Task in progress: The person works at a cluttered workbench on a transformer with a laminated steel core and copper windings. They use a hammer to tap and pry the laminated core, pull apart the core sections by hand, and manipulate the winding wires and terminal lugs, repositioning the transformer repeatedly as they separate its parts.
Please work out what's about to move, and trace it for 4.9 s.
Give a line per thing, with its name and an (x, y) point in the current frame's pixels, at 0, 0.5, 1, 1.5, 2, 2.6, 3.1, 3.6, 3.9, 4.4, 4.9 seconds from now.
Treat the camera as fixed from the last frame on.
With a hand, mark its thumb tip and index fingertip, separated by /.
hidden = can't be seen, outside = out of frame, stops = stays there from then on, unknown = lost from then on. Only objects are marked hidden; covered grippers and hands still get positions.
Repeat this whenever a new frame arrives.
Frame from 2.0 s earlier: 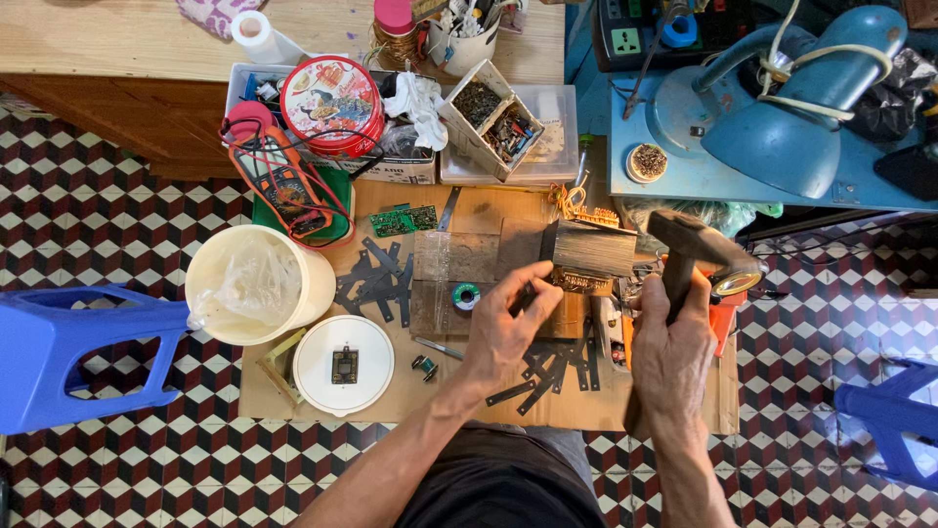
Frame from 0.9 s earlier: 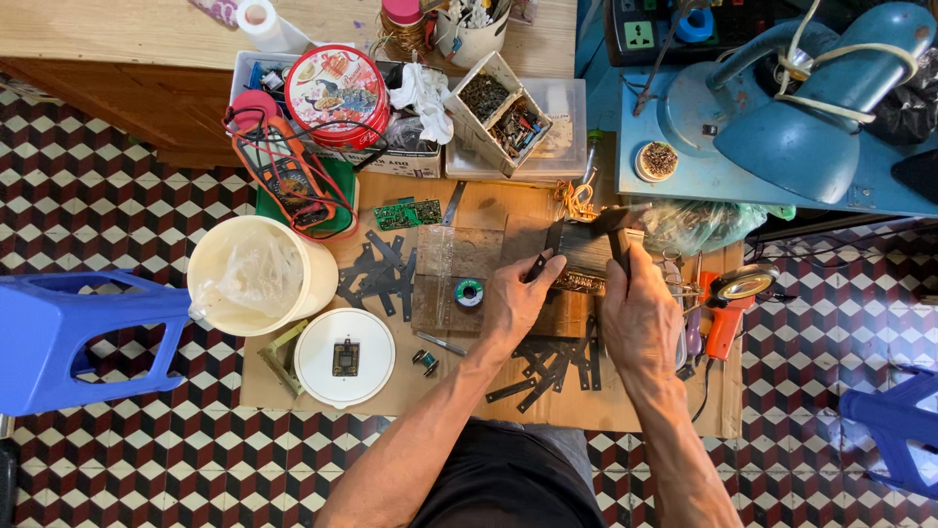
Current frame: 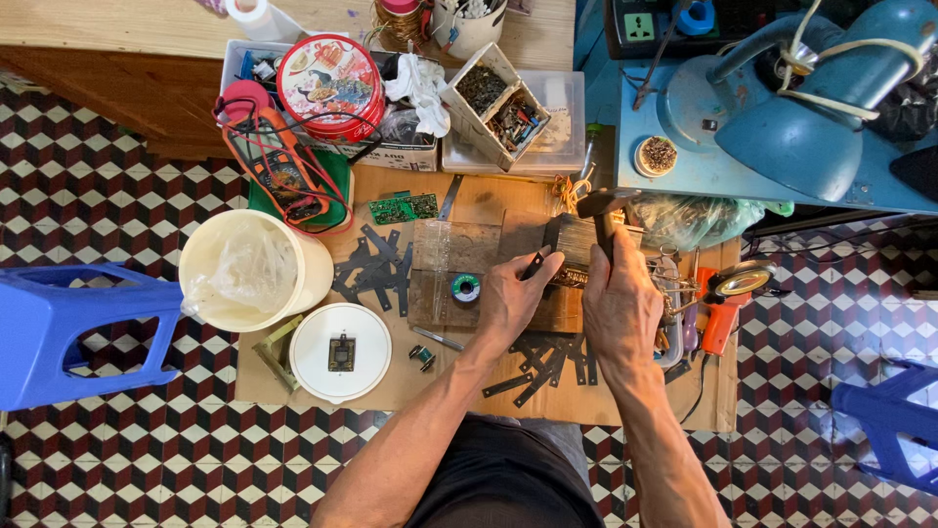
wooden-handled hammer: (611, 251) (631, 261) (659, 338) (628, 320) (631, 353) (648, 431) (678, 424) (681, 368) (645, 309) stops
magnifying glass on clip stand: (734, 283) (734, 283) (734, 283) (734, 283) (734, 283) (812, 256) (925, 86) (884, 144) stops
black steel lamination strip: (533, 265) (532, 265) (546, 244) hidden hidden hidden hidden hidden hidden hidden hidden
left hand: (558, 262)/(546, 254) (557, 260)/(544, 254) (582, 253)/(555, 202) (561, 273)/(575, 218) (626, 277)/(619, 239) (770, 305)/(756, 292) (890, 125)/(863, 122) (734, 313)/(747, 286) (568, 293)/(588, 240) (541, 291)/(580, 243) (541, 291)/(580, 241)
right hand: (603, 248)/(613, 227) (624, 265)/(637, 241) (665, 304)/(648, 314) (638, 282)/(615, 289) (625, 342)/(632, 329) (647, 426)/(639, 420) (673, 415)/(666, 407) (687, 345)/(669, 352) (655, 279)/(640, 272) (650, 276)/(633, 272) (657, 270)/(643, 278)

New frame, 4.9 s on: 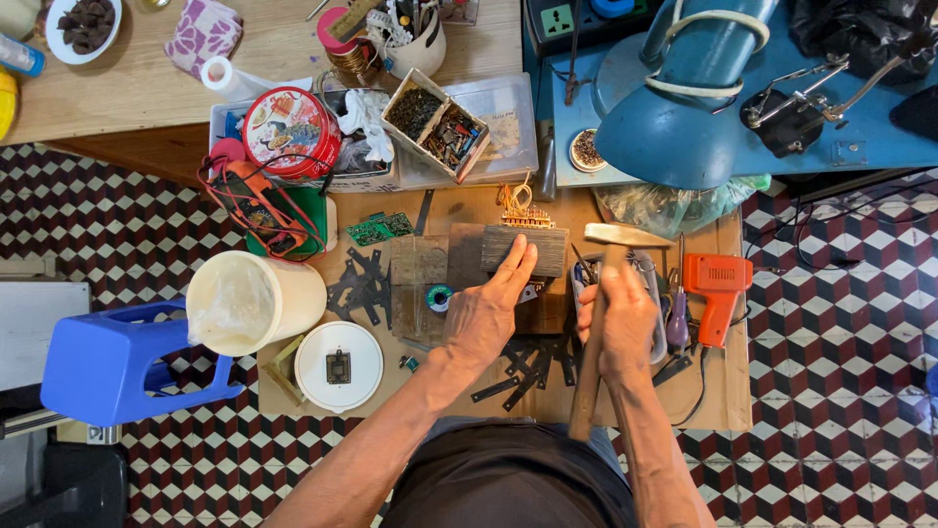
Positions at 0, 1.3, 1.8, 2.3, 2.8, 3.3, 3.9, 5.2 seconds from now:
wooden-handled hammer: (602, 304) (604, 349) (550, 283) (521, 282) (573, 305) (632, 336) hidden (607, 359)
black steel lamination strip: hidden hidden (493, 352) (472, 363) (477, 341) (457, 313) (461, 282) (479, 273)
left hand: (498, 298)/(528, 245) (525, 298)/(541, 239) (510, 353)/(498, 336) (466, 344)/(480, 344) (473, 331)/(483, 327) (450, 303)/(464, 304) (478, 275)/(475, 288) (491, 264)/(495, 259)
right hand: (613, 267)/(601, 275) (608, 314)/(598, 318) (560, 283)/(570, 250) (539, 279)/(548, 247) (585, 308)/(601, 278) (626, 333)/(663, 310) (502, 253)/(573, 209) (535, 250)/(569, 210)

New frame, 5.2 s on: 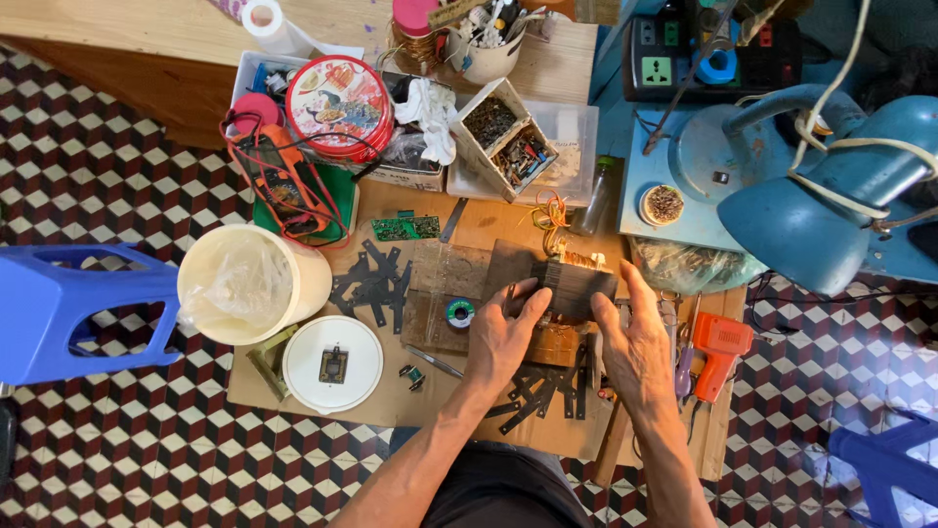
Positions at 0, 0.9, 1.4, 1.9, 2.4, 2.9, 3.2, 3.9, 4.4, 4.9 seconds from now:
laminated-core transformer: (580, 290) (559, 286) (559, 284) (568, 288) (567, 287) (576, 290) stops
black steel lamination strip: (519, 299) (488, 293) (474, 293) (480, 294) (478, 291) (477, 289) (465, 283) (542, 308) (551, 307) (539, 318)
left hand: (539, 295)/(532, 287) (502, 286)/(493, 271) (492, 286)/(493, 272) (506, 294)/(503, 273) (507, 291)/(500, 269) (505, 287)/(496, 268) (491, 278)/(476, 265) (560, 315)/(559, 307) (561, 314)/(566, 306) (549, 319)/(559, 307)
right hand: (596, 294)/(629, 259) (556, 287)/(642, 251) (588, 282)/(627, 252) (601, 288)/(618, 255) (598, 286)/(609, 253) (682, 273)/(715, 241) (639, 332)/(651, 314) (601, 383)/(596, 369) (603, 363)/(597, 351) (584, 364)/(578, 351)

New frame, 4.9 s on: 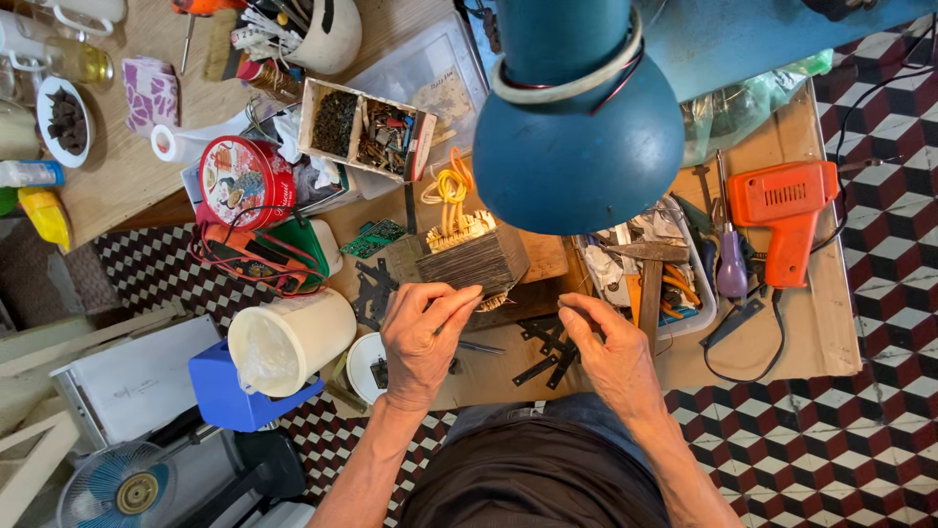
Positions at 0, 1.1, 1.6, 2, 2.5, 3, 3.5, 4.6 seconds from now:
laminated-core transformer: (469, 265) (469, 265) (477, 288) (470, 292) (460, 292) (464, 283) (464, 276) (484, 260)
black steel lamination strip: (457, 308) (439, 316) (406, 298) (406, 299) (400, 290) (440, 306) (405, 304) (434, 285)
left hand: (476, 301)/(474, 288) (457, 308)/(455, 298) (426, 291)/(416, 280) (429, 288)/(421, 280) (421, 280)/(412, 271) (453, 314)/(446, 303) (404, 314)/(397, 304) (469, 297)/(436, 247)
right hand: (564, 317)/(564, 299) (540, 311)/(540, 291) (503, 316)/(503, 261) (500, 310)/(497, 271) (507, 289)/(504, 267) (500, 307)/(501, 278) (510, 303)/(514, 276) (535, 277)/(528, 208)

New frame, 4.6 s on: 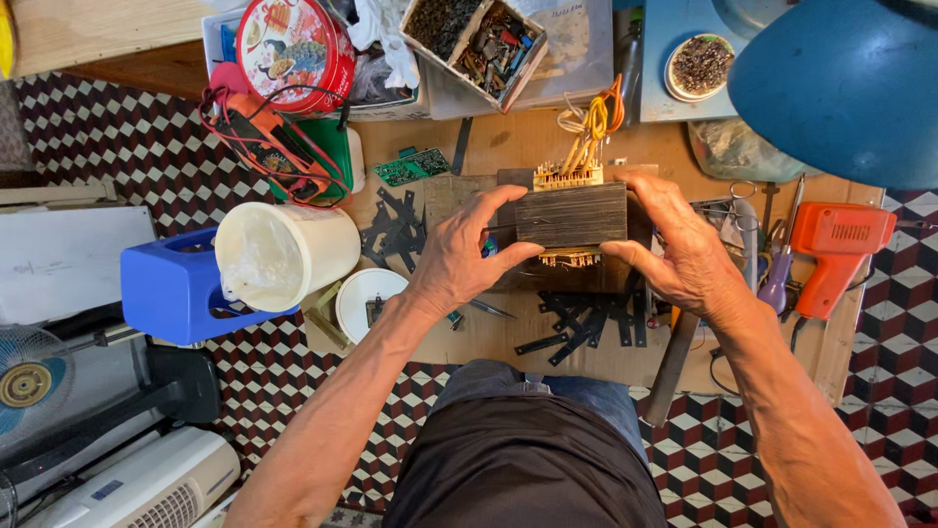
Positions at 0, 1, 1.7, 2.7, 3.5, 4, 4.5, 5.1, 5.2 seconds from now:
laminated-core transformer: (572, 216) (575, 213) (581, 212) (572, 219) (571, 222) (566, 235) (571, 250) (556, 262) (556, 263)
black steel lamination strip: (501, 229) (525, 205) (536, 208) (540, 232) (659, 285) (662, 283) (657, 278) (644, 274) (643, 274)
left hand: (535, 251)/(516, 189) (559, 237)/(537, 168) (566, 239)/(537, 163) (569, 233)/(572, 218) (568, 266)/(559, 194) (572, 257)/(566, 199) (576, 255)/(562, 215) stops
right hand: (609, 248)/(627, 175) (595, 237)/(609, 143) (671, 506)/(656, 420) (723, 457)/(756, 400) (654, 318)/(644, 307) (660, 315)/(649, 307) (658, 310)/(647, 305) (651, 306)/(643, 295) (651, 306)/(642, 294)

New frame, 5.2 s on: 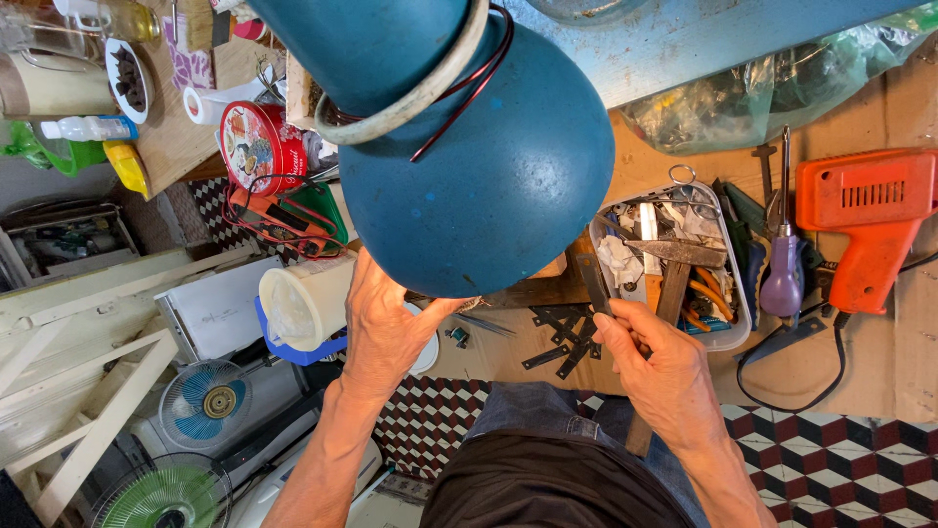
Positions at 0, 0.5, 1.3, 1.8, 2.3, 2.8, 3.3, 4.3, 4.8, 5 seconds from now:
wooden-handled hammer: (670, 304) (670, 304) (670, 304) (670, 304) (670, 304) (670, 304) (670, 304) (670, 304) (685, 320) (696, 317)
laminated-core transformer: (463, 302) (439, 300) (427, 298) (428, 299) (473, 266) (473, 254) (492, 244) (520, 220) (505, 224) (501, 224)
black steel lamination strip: (595, 287) (561, 290) hidden hidden hidden hidden hidden hidden hidden hidden
left hand: (471, 296)/(447, 266) (473, 299)/(440, 260) (471, 298)/(444, 267) (469, 299)/(441, 266) (484, 298)/(448, 233) (459, 311)/(399, 261) (471, 284)/(459, 247) (480, 270)/(473, 234) (454, 271)/(472, 224) (452, 267)/(463, 210)
right hand: (602, 324)/(600, 308) (599, 323)/(586, 291) (584, 315)/(560, 282) (589, 307)/(566, 280) (579, 297)/(532, 264) (547, 293)/(516, 256) (562, 266)/(567, 250) (550, 243)/(561, 229) (634, 291)/(700, 274) (640, 290)/(691, 270)

